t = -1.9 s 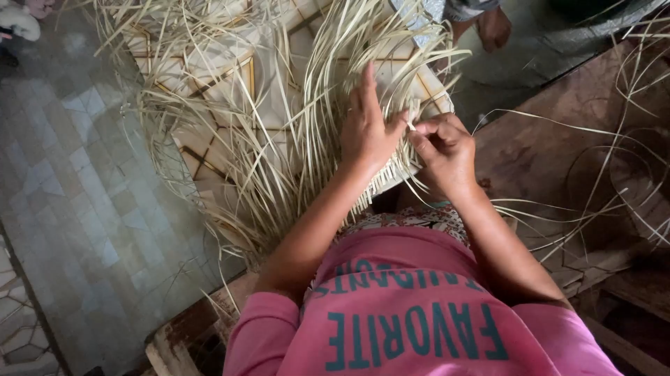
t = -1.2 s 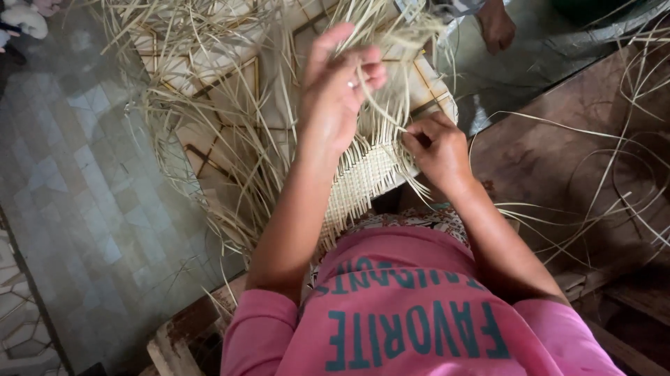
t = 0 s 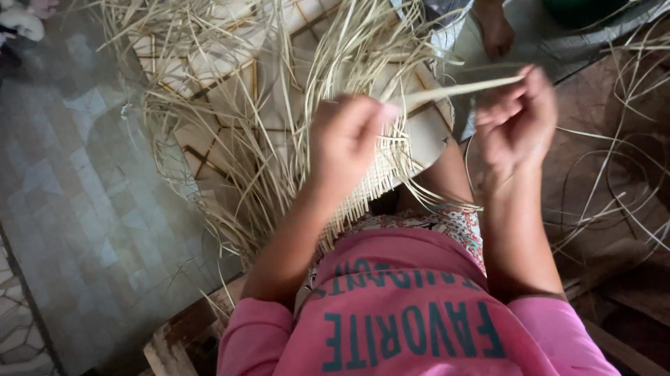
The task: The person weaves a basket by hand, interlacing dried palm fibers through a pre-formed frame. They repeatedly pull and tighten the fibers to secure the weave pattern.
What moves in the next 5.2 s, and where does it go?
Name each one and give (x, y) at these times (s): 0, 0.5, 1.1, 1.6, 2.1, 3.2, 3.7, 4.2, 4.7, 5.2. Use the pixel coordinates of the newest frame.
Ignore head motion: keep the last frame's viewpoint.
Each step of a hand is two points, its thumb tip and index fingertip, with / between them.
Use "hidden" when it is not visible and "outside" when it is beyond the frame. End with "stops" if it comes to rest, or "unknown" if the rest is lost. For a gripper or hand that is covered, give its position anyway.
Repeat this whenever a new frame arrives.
left hand: (389, 109)/(389, 119) (296, 97)/(290, 66) (230, 42)/(197, 25) (373, 134)/(380, 135) (383, 132)/(391, 134) (386, 136)/(374, 115) (391, 136)/(392, 120) (404, 142)/(382, 145) (419, 143)/(396, 136) (417, 149)/(402, 142)
right hand: (530, 75)/(523, 80) (474, 98)/(478, 93) (442, 114)/(447, 105) (419, 135)/(415, 122) (394, 144)/(395, 126) (412, 130)/(411, 123) (409, 159)/(411, 147) (409, 160)/(415, 146) (407, 158)/(415, 145) (413, 140)/(412, 132)

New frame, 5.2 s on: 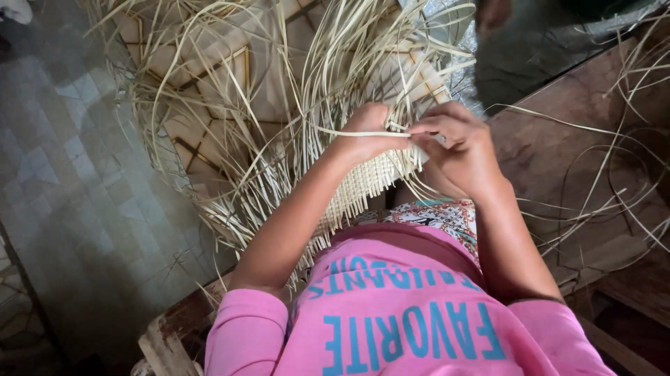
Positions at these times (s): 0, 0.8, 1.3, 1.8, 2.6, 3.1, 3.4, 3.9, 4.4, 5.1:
left hand: (414, 145)/(398, 138) (419, 142)/(400, 139) (412, 146)/(387, 146) (409, 149)/(393, 146) (416, 141)/(405, 146) (416, 144)/(401, 149) (415, 144)/(404, 145) (402, 150)/(390, 142) (407, 144)/(395, 153) (407, 149)/(393, 143)
right hand: (410, 136)/(409, 128) (416, 135)/(414, 122) (418, 130)/(418, 118) (419, 134)/(419, 126) (409, 169)/(411, 144) (412, 153)/(415, 131) (410, 166)/(414, 135) (414, 179)/(414, 138) (418, 156)/(418, 133) (414, 156)/(425, 128)

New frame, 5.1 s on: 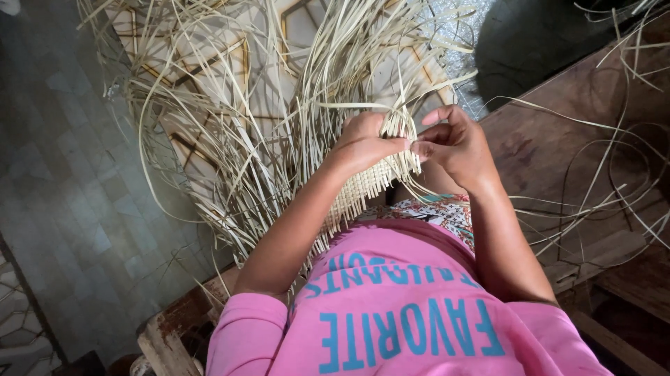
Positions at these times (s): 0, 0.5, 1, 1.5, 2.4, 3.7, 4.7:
left hand: (409, 144)/(394, 139) (396, 137)/(386, 129) (418, 141)/(404, 138) (413, 140)/(398, 142) (392, 140)/(385, 132) (402, 137)/(367, 110) (394, 128)/(372, 122)
right hand: (415, 152)/(427, 123) (421, 153)/(419, 140) (412, 137)/(416, 124) (412, 130)/(414, 119) unknown

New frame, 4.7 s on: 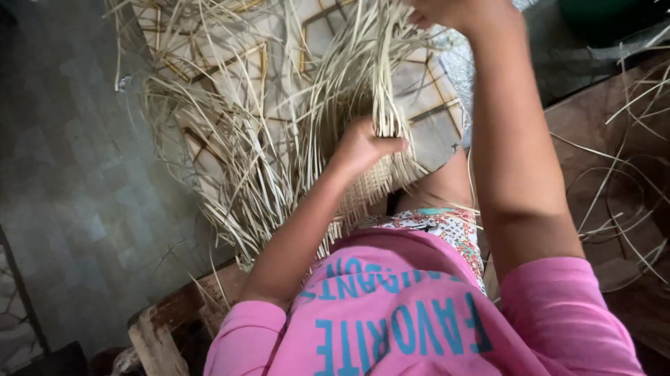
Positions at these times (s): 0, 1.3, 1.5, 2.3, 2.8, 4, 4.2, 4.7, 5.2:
woven palm fiber panel with long loose strands: (371, 182) (374, 187) (376, 189) stops
left hand: (403, 142)/(382, 134) (408, 150)/(384, 155) (414, 151)/(387, 156) (421, 149)/(394, 155) (421, 151)/(394, 158) (425, 154)/(392, 159) (415, 157)/(387, 162) stops
right hand: (416, 15)/(429, 22) (416, 154)/(421, 145) (418, 157)/(423, 147) (418, 171)/(421, 141) (416, 153)/(424, 142) (425, 154)/(427, 139) (425, 166)/(424, 153) (421, 172)/(421, 159) (422, 158)/(423, 155)

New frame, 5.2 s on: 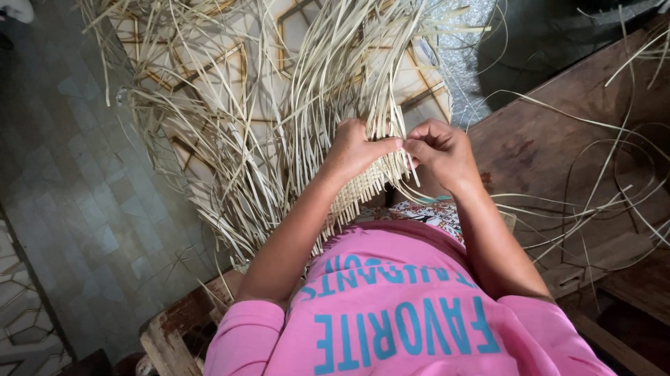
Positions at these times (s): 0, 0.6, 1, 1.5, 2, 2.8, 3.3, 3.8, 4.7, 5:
left hand: (398, 140)/(370, 148) (398, 138)/(369, 151) (399, 137)/(370, 149) (391, 140)/(370, 146) (401, 143)/(372, 151) (395, 144)/(372, 147) (397, 144)/(374, 143) (401, 139)/(388, 131) (390, 144)/(381, 130) (391, 142)/(385, 126)
right hand: (406, 143)/(407, 140) (409, 147)/(404, 140) (407, 145)/(404, 142) (417, 143)/(416, 133) (401, 136)/(404, 124) (406, 140)/(413, 126) (405, 137)/(409, 126) (398, 141)/(399, 130) (413, 166)/(408, 157) (415, 161)/(409, 158)

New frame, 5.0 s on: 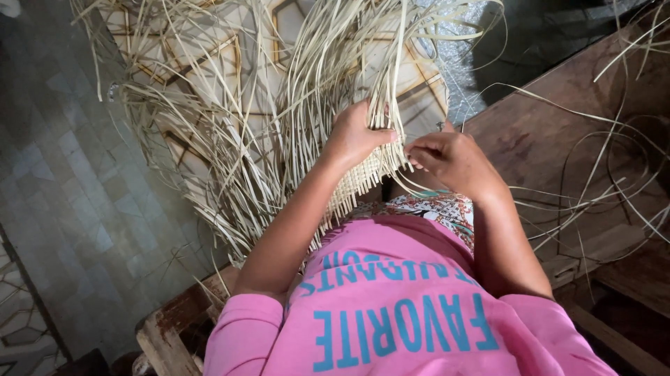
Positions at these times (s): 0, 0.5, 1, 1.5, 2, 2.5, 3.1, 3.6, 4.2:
woven palm fiber panel with long loose strands: (362, 175) (362, 177) (362, 179) (362, 181) (362, 181) (363, 181) (366, 177) (361, 179) (341, 178)
left hand: (389, 136)/(383, 120) (392, 138)/(381, 127) (393, 142)/(385, 129) (391, 143)/(383, 126) (396, 146)/(384, 110) (397, 141)/(380, 101) (401, 134)/(382, 99) (400, 141)/(373, 95) (343, 113)/(351, 100)
right hand: (413, 155)/(407, 152) (405, 164)/(405, 162) (401, 129)/(403, 116) (398, 131)/(400, 114) (405, 151)/(408, 146) (399, 173)/(399, 167) (560, 228)/(621, 193) (407, 152)/(413, 135) (396, 137)/(399, 131)

